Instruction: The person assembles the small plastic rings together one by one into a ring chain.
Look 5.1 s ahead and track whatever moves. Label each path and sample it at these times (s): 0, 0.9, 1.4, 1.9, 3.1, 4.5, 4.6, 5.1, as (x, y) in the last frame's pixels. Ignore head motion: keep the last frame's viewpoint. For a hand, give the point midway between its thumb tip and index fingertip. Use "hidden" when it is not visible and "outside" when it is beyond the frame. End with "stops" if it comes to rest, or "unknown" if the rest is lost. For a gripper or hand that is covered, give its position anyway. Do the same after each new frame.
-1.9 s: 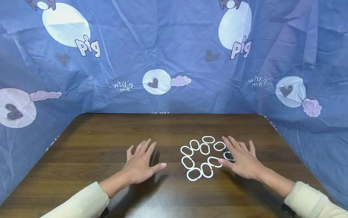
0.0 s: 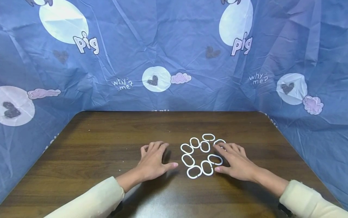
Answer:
left hand: (171, 151) (180, 154) (183, 155) (184, 155) (187, 157) (184, 160) stops
right hand: (210, 154) (203, 160) (200, 163) stops

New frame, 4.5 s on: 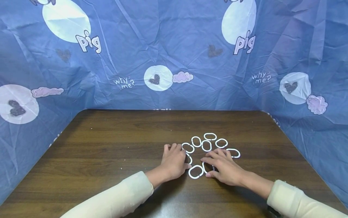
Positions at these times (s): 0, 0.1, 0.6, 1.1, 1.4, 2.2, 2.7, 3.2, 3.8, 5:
white plastic oval ring: (188, 159) (188, 159) (188, 159) (186, 160) (185, 158) (181, 153) (184, 152) (187, 150) (189, 149) (190, 149)
white plastic oval ring: (208, 168) (208, 168) (209, 167) (210, 165) (210, 158) (207, 149) (206, 138) (201, 138) (197, 138) (195, 140)
left hand: (185, 159) (185, 159) (186, 158) (186, 159) (185, 157) (182, 150) (185, 149) (187, 148) (190, 147) (190, 146)
right hand: (200, 165) (200, 165) (201, 165) (202, 162) (202, 155) (199, 145) (201, 132) (198, 131) (194, 133) (192, 135)

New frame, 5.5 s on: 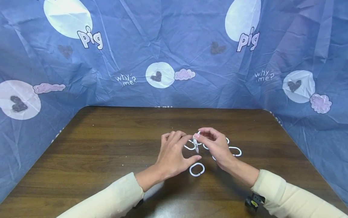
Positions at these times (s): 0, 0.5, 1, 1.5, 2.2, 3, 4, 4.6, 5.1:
white plastic oval ring: (196, 147) (197, 147) (192, 144) (191, 142) (187, 143) (186, 143) stops
white plastic oval ring: (197, 137) (195, 136) (193, 137) (190, 136) (187, 131) (185, 130) stops
left hand: (194, 145) (191, 143) (188, 141) (184, 141) (183, 137) stops
right hand: (194, 132) (192, 133) (192, 133) (194, 129) (206, 129) (211, 138) (216, 151) (215, 154) (214, 154)

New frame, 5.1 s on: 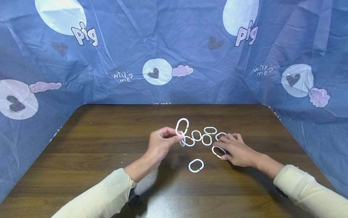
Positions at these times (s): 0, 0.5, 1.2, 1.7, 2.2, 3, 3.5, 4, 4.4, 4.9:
white plastic oval ring: (182, 140) (182, 141) (183, 142) (185, 142) (186, 143) (187, 144) (187, 146) stops
white plastic oval ring: (182, 127) (182, 127) (183, 128) (184, 129) (185, 129) (187, 131) (187, 132) (188, 133) stops
white plastic oval ring: (219, 152) (217, 152) (216, 143) (213, 140) (208, 135) (199, 135) stops
left hand: (180, 135) (179, 135) (181, 135) (181, 136) (182, 136) (184, 138) (184, 139) stops
right hand: (213, 150) (211, 149) (211, 141) (207, 137) (203, 133) (196, 132) stops

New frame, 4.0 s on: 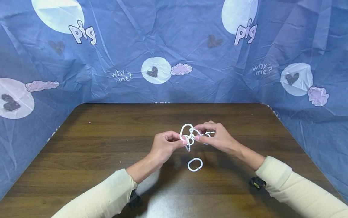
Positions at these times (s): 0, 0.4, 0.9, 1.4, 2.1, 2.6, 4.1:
white plastic oval ring: (188, 145) (188, 146) (186, 146) (186, 144) (188, 148) (185, 152) (182, 150)
white plastic oval ring: (186, 132) (189, 134) (187, 135) (187, 135) (190, 137) (187, 143) (185, 142)
white plastic oval ring: (196, 134) (195, 134) (197, 133) (194, 132) (193, 134) (193, 139) (187, 133)
right hand: (192, 133) (191, 133) (192, 131) (192, 130) (192, 131) (189, 136) (205, 131)

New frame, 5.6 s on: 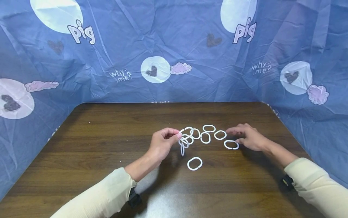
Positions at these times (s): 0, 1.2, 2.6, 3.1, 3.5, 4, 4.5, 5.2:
white plastic oval ring: (231, 145) (231, 146) (229, 146) (229, 148) (228, 146) (224, 135) (219, 131) (212, 128)
right hand: (227, 135) (225, 144) (221, 145) (222, 146) (221, 145) (218, 134) (213, 130) (207, 128)

